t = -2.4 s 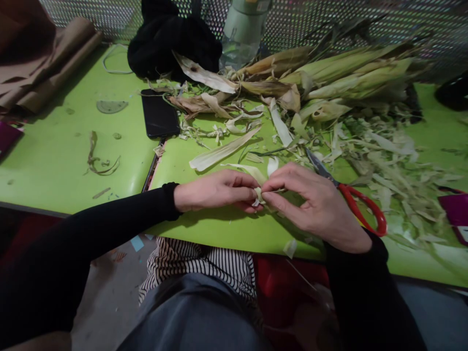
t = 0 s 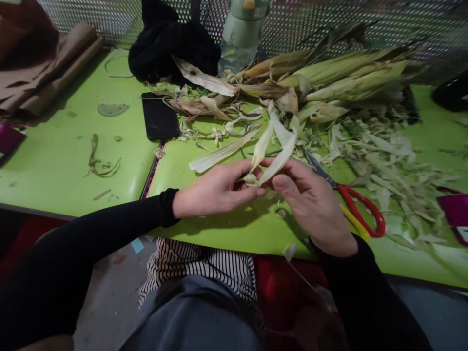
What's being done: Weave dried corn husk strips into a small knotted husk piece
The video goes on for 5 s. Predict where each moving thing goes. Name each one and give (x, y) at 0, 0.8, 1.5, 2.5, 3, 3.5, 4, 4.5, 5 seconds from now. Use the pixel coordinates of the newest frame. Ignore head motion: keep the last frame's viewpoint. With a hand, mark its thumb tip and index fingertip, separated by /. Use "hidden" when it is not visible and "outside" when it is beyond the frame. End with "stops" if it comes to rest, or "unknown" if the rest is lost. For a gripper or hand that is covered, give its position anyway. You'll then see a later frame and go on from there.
knotted corn husk strips: (254, 179) (264, 201) (260, 191) (260, 180) (267, 201) (269, 205) (261, 175) (266, 183) (264, 182)
left hand: (272, 192)/(265, 183) (286, 218)/(255, 218) (277, 201)/(264, 202) (267, 167)/(252, 195) (278, 205)/(273, 218) (276, 210)/(262, 224) (268, 183)/(260, 179) (263, 187)/(260, 191) (267, 176)/(263, 182)
right hand: (270, 172)/(263, 173) (286, 165)/(278, 173) (287, 167)/(265, 178) (276, 172)/(270, 178) (258, 184)/(258, 186) (264, 174)/(259, 179) (268, 182)/(275, 169) (268, 187)/(265, 181) (261, 184)/(265, 171)

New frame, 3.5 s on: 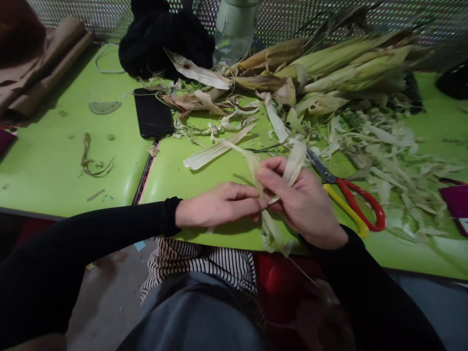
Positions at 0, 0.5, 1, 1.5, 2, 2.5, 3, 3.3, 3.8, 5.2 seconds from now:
knotted corn husk strips: (265, 201) (256, 170) (262, 178) (259, 178) (256, 177) (255, 180) (260, 182) (267, 180) (275, 180) (266, 195)
left hand: (271, 205)/(258, 220) (263, 179)/(255, 175) (258, 183)/(256, 186) (263, 171)/(259, 177) (256, 166)/(255, 175) (259, 170)/(252, 169) (270, 186)/(248, 192) (264, 180)/(246, 188) (266, 191)/(248, 195) (267, 199)/(251, 206)
right hand: (258, 169)/(254, 174) (263, 177)/(270, 164) (263, 182)/(261, 176) (256, 180)/(261, 166) (267, 169)/(271, 171) (255, 177)/(258, 169) (247, 187)/(255, 184) (250, 184)/(263, 183) (258, 183)/(269, 179) (278, 167)/(266, 172)

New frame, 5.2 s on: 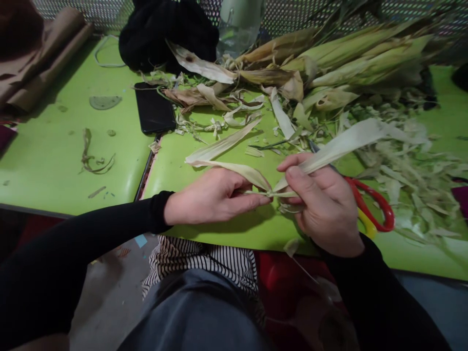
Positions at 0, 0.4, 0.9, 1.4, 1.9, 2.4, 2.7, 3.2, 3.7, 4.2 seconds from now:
knotted corn husk strips: (271, 194) (264, 172) (258, 177) (255, 183) (253, 186) (260, 184) (263, 188) (262, 176) (255, 156) (253, 137)
left hand: (272, 198)/(255, 205) (276, 173)/(262, 179) (270, 169)/(247, 185) (264, 170)/(250, 181) (267, 173)/(253, 185) (260, 193)/(260, 194) (275, 198)/(263, 205) (267, 166)/(264, 188) (261, 155)/(259, 160) (249, 138)/(257, 139)
right hand: (285, 165)/(271, 170) (261, 173)/(268, 174) (249, 183)/(258, 178) (247, 189)/(258, 184) (245, 197)/(255, 189) (282, 167)/(275, 174) (283, 167)/(276, 185) (290, 156)/(275, 160) (253, 159)/(250, 165) (257, 145)/(263, 141)

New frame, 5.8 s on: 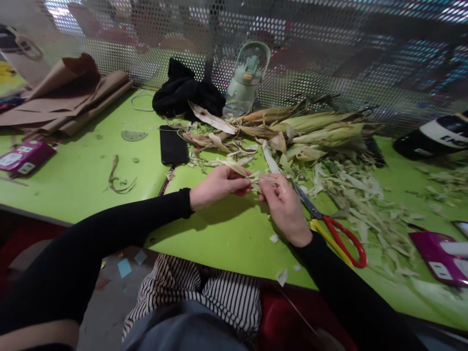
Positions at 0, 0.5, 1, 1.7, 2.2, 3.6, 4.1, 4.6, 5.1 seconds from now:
knotted corn husk strips: (254, 180) (252, 191) (252, 180) (249, 187) (243, 200) (253, 203) (251, 202) (254, 197) (256, 202)
left hand: (253, 181)/(254, 179) (250, 196)/(252, 196) (254, 182)/(251, 184) (255, 189)/(253, 192) (258, 203)/(250, 203) (254, 202)/(243, 214) (256, 195)/(249, 206) (252, 196)/(254, 204) (257, 202)/(253, 208)
right hand: (258, 180)/(257, 182) (252, 188)/(256, 186) (257, 183)/(263, 179) (254, 189)/(251, 187) (247, 203)/(241, 198) (266, 186)/(264, 175) (256, 199)/(257, 206) (258, 196)/(258, 202) (258, 195)/(257, 199)

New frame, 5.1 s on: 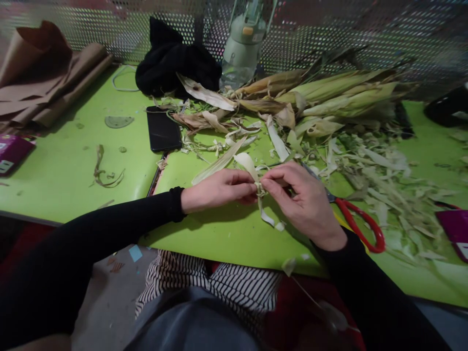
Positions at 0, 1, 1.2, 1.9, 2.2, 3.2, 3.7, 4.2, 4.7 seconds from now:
knotted corn husk strips: (260, 188) (258, 186) (259, 187) (256, 169) (254, 163) (257, 189) (251, 192) (266, 208) (258, 188)
left hand: (261, 188)/(256, 196) (261, 188)/(261, 197) (264, 189)/(266, 195) (266, 170)/(259, 179) (256, 165)/(264, 159) (276, 204)/(262, 191) (261, 210)/(257, 210) (280, 225)/(264, 222) (267, 177)/(264, 197)
right hand: (262, 180)/(261, 185) (260, 181)/(259, 179) (262, 178)/(261, 179) (241, 191)/(244, 199) (229, 215)/(230, 221) (263, 175)/(260, 182) (252, 187)/(255, 166) (264, 174)/(270, 178) (265, 177)/(267, 191)

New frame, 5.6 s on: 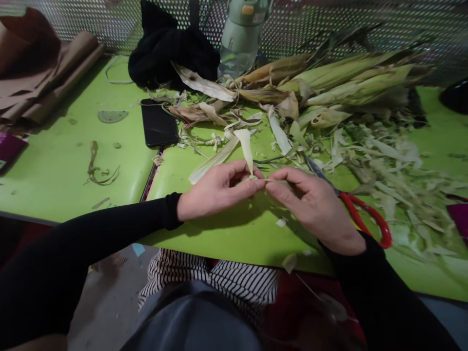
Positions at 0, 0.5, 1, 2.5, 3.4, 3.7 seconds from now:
knotted corn husk strips: (254, 178) (259, 182) (257, 184) (262, 185) (256, 182) (255, 181)
left hand: (275, 178)/(261, 182) (266, 182)/(264, 183) (263, 191)/(259, 186) (263, 195)/(258, 199) (261, 187)/(260, 181) (272, 186)/(260, 180)
right hand: (260, 182)/(265, 192) (260, 207)/(273, 212) (264, 183)/(270, 197) (270, 169)/(262, 172) (256, 184)/(256, 185) (260, 182)/(258, 186)

